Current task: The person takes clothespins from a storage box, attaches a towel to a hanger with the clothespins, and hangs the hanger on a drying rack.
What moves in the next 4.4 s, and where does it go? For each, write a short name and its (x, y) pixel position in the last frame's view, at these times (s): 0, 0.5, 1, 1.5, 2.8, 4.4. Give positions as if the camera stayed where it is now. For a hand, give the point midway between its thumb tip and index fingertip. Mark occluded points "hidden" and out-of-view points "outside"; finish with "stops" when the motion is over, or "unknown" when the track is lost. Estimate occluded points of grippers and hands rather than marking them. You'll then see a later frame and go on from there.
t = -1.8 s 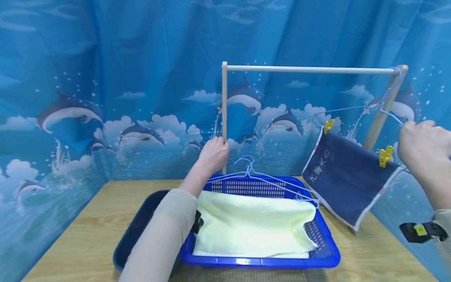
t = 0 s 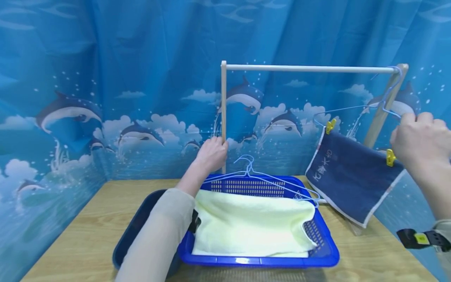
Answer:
navy towel with white trim: (352, 176) (366, 172) stops
light blue wire hanger: (248, 174) (248, 174) (248, 174) (248, 174) (252, 160) (267, 149)
left hand: (227, 149) (226, 150) (226, 150) (227, 150) (212, 153) unknown
right hand: (408, 133) (334, 148) (286, 181) (282, 189) (290, 181) (310, 174)

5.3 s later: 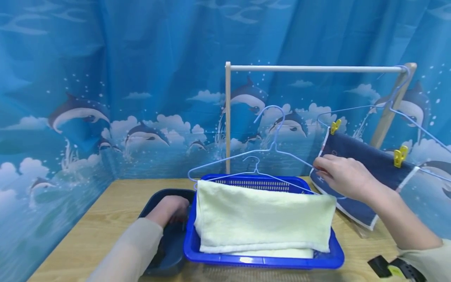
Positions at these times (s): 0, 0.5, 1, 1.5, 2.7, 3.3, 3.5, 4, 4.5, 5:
teal clothespin: hidden hidden hidden hidden (180, 186) (182, 186) (184, 184) (180, 173) (178, 166) (176, 157)
left hand: (182, 223) (184, 223) (179, 222) (179, 208) (179, 181) (181, 183) (182, 184) (181, 175) (180, 168) (178, 157)
right hand: (316, 176) (317, 176) (317, 175) (317, 176) (316, 178) (316, 178) (316, 179) (315, 178) (315, 175) (316, 165)

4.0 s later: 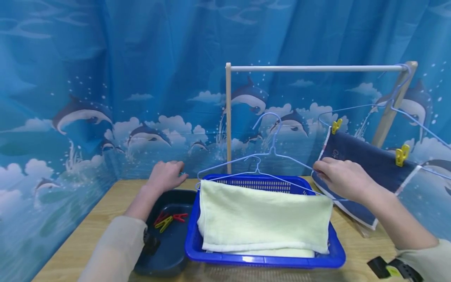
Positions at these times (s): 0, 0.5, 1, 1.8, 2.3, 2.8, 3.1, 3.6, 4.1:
light blue wire hanger: (273, 154) (272, 152) (271, 144) (268, 134) stops
pale green towel: (265, 220) (264, 219) (264, 213) (264, 203) stops
teal clothespin: (182, 173) (180, 166) (177, 158) (231, 163) (272, 177) (291, 177) (306, 176) (308, 180) hidden
left hand: (183, 175) (181, 168) (180, 158) (234, 166) (276, 177) (294, 177) (307, 175) (309, 176) (310, 179)
right hand: (316, 177) (316, 174) (316, 165) (312, 158) stops

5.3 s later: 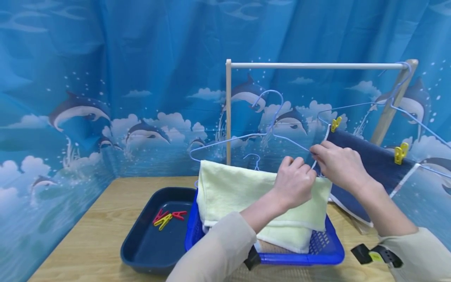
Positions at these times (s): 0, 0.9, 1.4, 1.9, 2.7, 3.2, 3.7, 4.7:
light blue wire hanger: (270, 134) (269, 134) (266, 134) (270, 129) (278, 126) (282, 127) (284, 128) (282, 131)
pale green towel: (263, 202) (261, 203) (261, 202) (264, 202) (271, 197) stops
teal clothespin: hidden hidden hidden (309, 172) (319, 170) (322, 171) stops
left hand: (307, 179) (307, 185) (307, 178) (285, 187) (201, 186) (178, 185) (175, 198) (183, 217)
right hand: (313, 157) (311, 159) (310, 156) (313, 153) (323, 151) (325, 153) stops

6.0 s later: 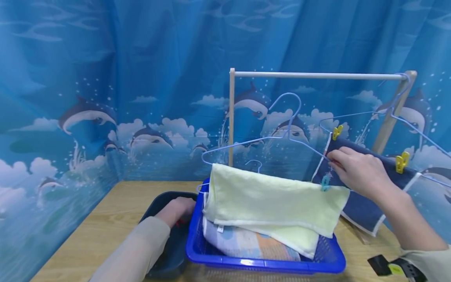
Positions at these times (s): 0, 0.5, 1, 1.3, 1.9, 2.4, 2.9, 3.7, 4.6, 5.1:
light blue wire hanger: (285, 138) (285, 139) (284, 139) (284, 138) (282, 139) (283, 140) (281, 140) (278, 140) (276, 140) (274, 141)
teal clothespin: (325, 183) (325, 183) (324, 183) (325, 183) (324, 184) (323, 184) (322, 184) (320, 182) (317, 178) (316, 178)
red clothespin: hidden hidden hidden (174, 212) (173, 208) (175, 196) (178, 180) (206, 167) (216, 166) (216, 170)
right hand: (329, 165) (328, 165) (328, 165) (327, 165) (326, 165) (326, 164) (325, 165) (322, 164) (319, 161) (319, 161)

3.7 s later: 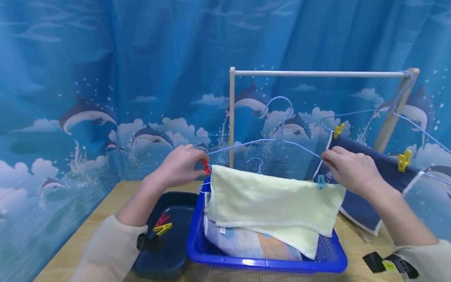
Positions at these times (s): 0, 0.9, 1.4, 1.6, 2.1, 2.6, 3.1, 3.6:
red clothespin: (206, 167) (217, 167) (217, 170) (217, 170) (219, 170) (220, 171) (219, 165) (216, 165)
left hand: (207, 171) (217, 167) (217, 169) (217, 169) (218, 168) (220, 170) (221, 166) (218, 164)
right hand: (323, 163) (320, 160) (320, 160) (320, 159) (321, 159) (322, 159) (322, 156) (324, 152)

